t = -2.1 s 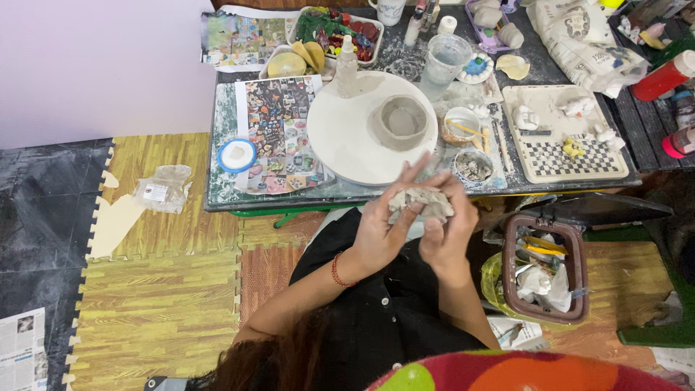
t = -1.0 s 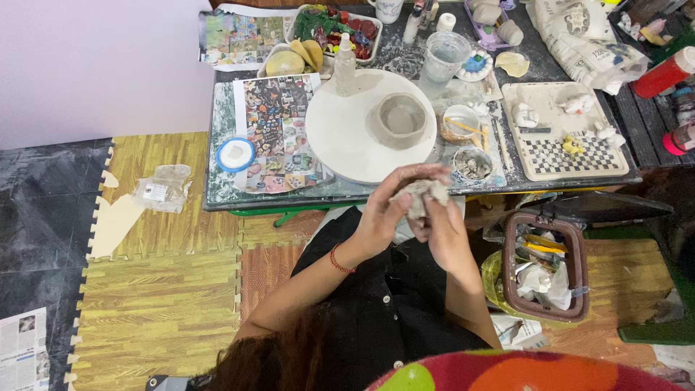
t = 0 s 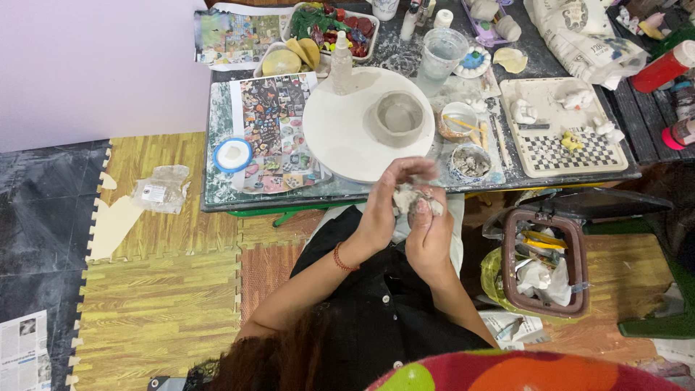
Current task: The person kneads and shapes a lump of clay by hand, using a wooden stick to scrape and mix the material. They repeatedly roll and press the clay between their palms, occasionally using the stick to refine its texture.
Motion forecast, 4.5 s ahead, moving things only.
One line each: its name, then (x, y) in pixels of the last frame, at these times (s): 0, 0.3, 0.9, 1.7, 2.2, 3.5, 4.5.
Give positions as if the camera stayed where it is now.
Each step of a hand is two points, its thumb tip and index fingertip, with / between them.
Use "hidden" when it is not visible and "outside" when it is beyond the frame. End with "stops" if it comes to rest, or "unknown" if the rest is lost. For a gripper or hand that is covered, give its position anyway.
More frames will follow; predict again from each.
lump of gray clay: (415, 201) (416, 205) (415, 198) (407, 208) (418, 218) (420, 208) (420, 212)
left hand: (386, 174)/(423, 171) (426, 222)/(403, 199) (412, 201)/(409, 190) (414, 213)/(413, 205) (419, 225)/(418, 207) (429, 216)/(425, 196) (418, 220)/(415, 196)
right hand: (422, 203)/(417, 191) (432, 200)/(421, 192) (441, 203)/(418, 188) (433, 208)/(426, 192) (426, 217)/(424, 198) (441, 208)/(434, 195) (425, 223)/(431, 203)

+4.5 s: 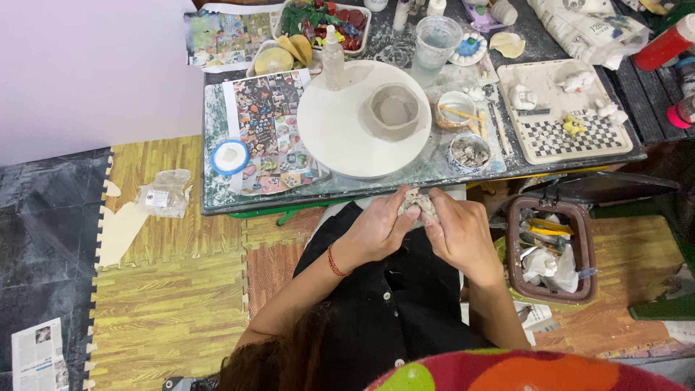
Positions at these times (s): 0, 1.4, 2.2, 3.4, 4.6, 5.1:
lump of gray clay: (418, 204) (430, 207) (415, 200) hidden hidden (413, 187)
left hand: (416, 212)/(412, 188) (424, 229)/(423, 232) (417, 205)/(424, 192) (375, 166)/(397, 151) (377, 162)/(390, 201) (411, 179)/(433, 154)
right hand: (423, 215)/(429, 195) (418, 212)/(407, 200) (423, 205)/(408, 168) (482, 179)/(458, 202) (419, 213)/(430, 168) (414, 197)/(407, 166)

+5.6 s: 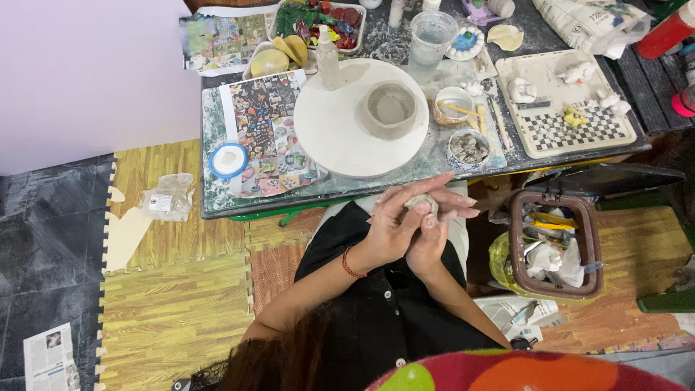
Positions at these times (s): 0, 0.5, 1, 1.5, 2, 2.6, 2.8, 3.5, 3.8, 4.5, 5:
lump of gray clay: (421, 205) (417, 204) (406, 214) (401, 210) (327, 175) (316, 177) (311, 169) (332, 170) (326, 171) (255, 164) (285, 170)
small clear spray bottle: (327, 60) (327, 60) (327, 60) (327, 60) (327, 60) (327, 60) (327, 60) (327, 60) (327, 60) (357, 146) (354, 191)
left hand: (428, 209)/(447, 177) (406, 202)/(431, 157) (398, 210)/(421, 201) (379, 199)/(413, 186) (318, 170)/(340, 161) (291, 171)/(327, 157) (287, 163)/(318, 145) (312, 163)/(339, 148) (302, 166)/(332, 148) (232, 169)/(248, 137) (259, 176)/(265, 134)
right hand: (432, 218)/(405, 186) (412, 209)/(401, 195) (404, 218)/(395, 209) (400, 208)/(391, 208) (340, 174)/(344, 159) (322, 69)/(324, 74) (323, 54)/(331, 62) (339, 171)/(329, 164) (336, 113)/(341, 96) (353, 142)/(331, 76) (333, 195)/(331, 161)

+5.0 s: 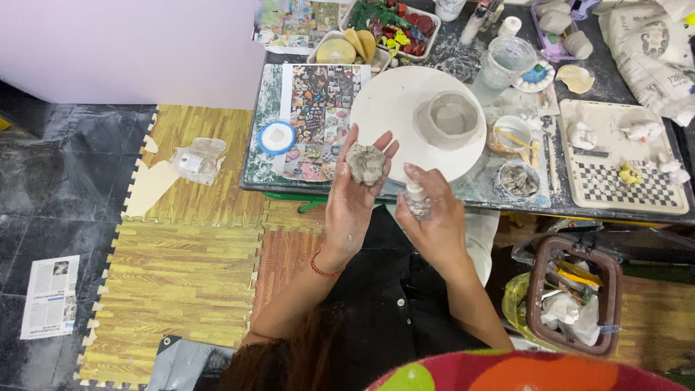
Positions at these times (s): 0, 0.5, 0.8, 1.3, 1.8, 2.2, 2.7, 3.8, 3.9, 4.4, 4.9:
lump of gray clay: (366, 164) (380, 171) (382, 170) (370, 169) (383, 185) (388, 198) (404, 208) hidden hidden (418, 224) (428, 239)
small clear spray bottle: (417, 201) (414, 209) (414, 210) (404, 116) (397, 118) stops
left hand: (343, 163)/(355, 125) (356, 166)/(377, 134) (357, 165)/(380, 135) (368, 172)/(369, 136) (394, 196)/(393, 163) (395, 201)/(401, 173) (399, 186)/(417, 194) (382, 185)/(382, 229) (382, 182)/(388, 227) (388, 197)/(453, 196) (400, 203)/(460, 186)
right hand: (399, 199)/(412, 167) (395, 204)/(403, 181) (396, 206)/(404, 185) (386, 113)/(423, 81) (417, 160)/(423, 130) (403, 207)/(406, 194) (404, 213)/(400, 178) (417, 256)/(409, 189) (412, 252)/(411, 187) (417, 231)/(419, 212) (425, 242)/(424, 209)

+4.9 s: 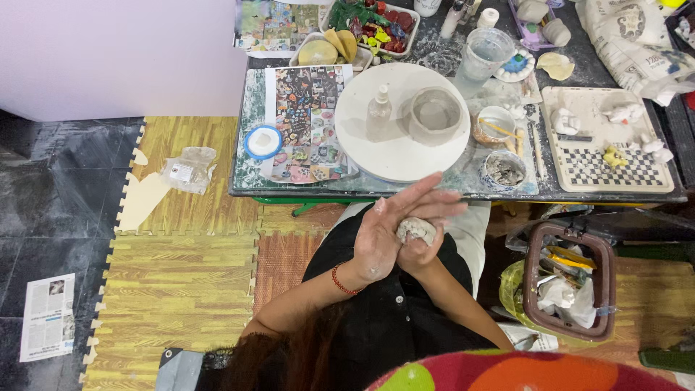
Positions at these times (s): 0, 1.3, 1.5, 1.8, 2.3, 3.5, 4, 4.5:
lump of gray clay: (416, 231) (424, 209) (426, 219) (404, 212) (408, 202) (425, 206) (436, 202) (449, 216)
left hand: (383, 197)/(442, 176) (398, 196)/(427, 185) (409, 211)/(439, 195) (397, 204)/(414, 191) (403, 193)/(413, 162) (432, 201)/(450, 187) (429, 222)/(408, 151) (364, 165)/(420, 138)
right hand: (415, 235)/(412, 203) (429, 221)/(452, 160) (422, 233)/(477, 181) (405, 229)/(457, 176) (400, 211)/(412, 189) (437, 209)/(419, 208) (452, 199)/(433, 179) (496, 205)/(462, 235)

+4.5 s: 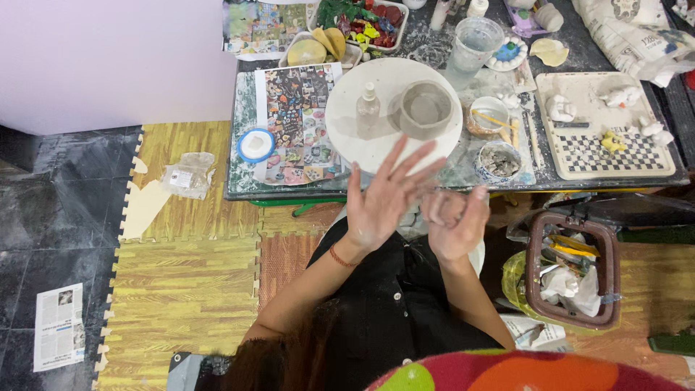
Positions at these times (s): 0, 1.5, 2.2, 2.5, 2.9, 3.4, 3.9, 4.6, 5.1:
lump of gray clay: (443, 209) (397, 206) (406, 212) (404, 220) (405, 209) (413, 216) (412, 228) (408, 233) (426, 229)
left hand: (353, 163)/(408, 132) (387, 171)/(414, 155) (386, 175)/(441, 153) (380, 171)/(446, 164) (388, 167)/(434, 153) (381, 168)/(447, 159) (418, 203)/(428, 152) (398, 183)/(442, 169) (427, 195)/(440, 166)
right hand: (489, 195)/(457, 228) (423, 203)/(395, 176) (411, 217)/(425, 180) (410, 222)/(417, 189) (398, 219)/(398, 193) (415, 225)/(411, 205) (426, 206)/(391, 194) (414, 237)/(415, 207) (471, 216)/(458, 168)

